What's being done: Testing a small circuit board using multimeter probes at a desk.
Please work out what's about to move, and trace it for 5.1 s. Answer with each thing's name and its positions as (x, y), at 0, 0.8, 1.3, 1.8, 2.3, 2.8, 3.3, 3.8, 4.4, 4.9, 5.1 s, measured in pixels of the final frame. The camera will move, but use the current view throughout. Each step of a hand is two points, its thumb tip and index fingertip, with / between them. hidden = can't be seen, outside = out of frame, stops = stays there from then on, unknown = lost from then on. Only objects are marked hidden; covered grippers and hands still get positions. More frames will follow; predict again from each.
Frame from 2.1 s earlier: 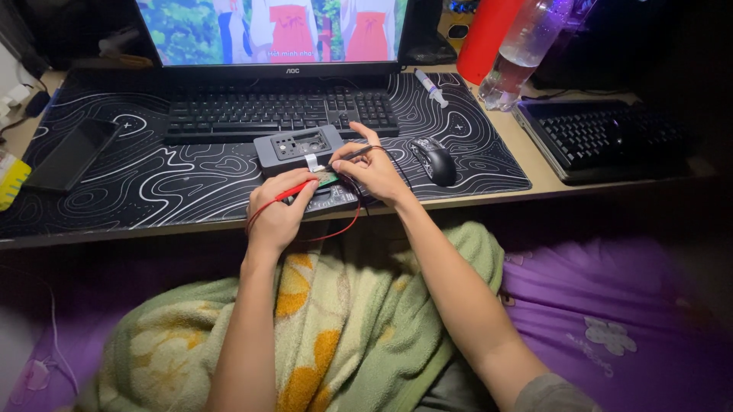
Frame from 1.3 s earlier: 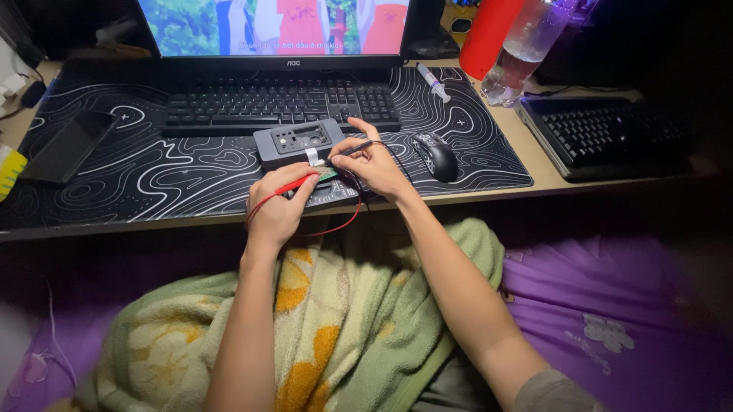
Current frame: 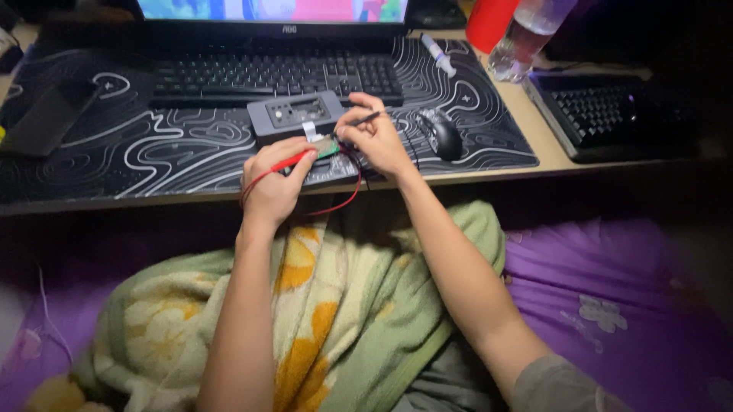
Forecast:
right hand: (339, 131)/(338, 127) (328, 136)/(326, 132) (327, 140)/(323, 132) (329, 139)/(325, 132) (333, 140)/(329, 133) (332, 141)/(328, 135) (333, 141)/(328, 134) (333, 140)/(328, 133) (336, 135)/(337, 129) (335, 133)/(333, 123) (334, 131)/(331, 123)

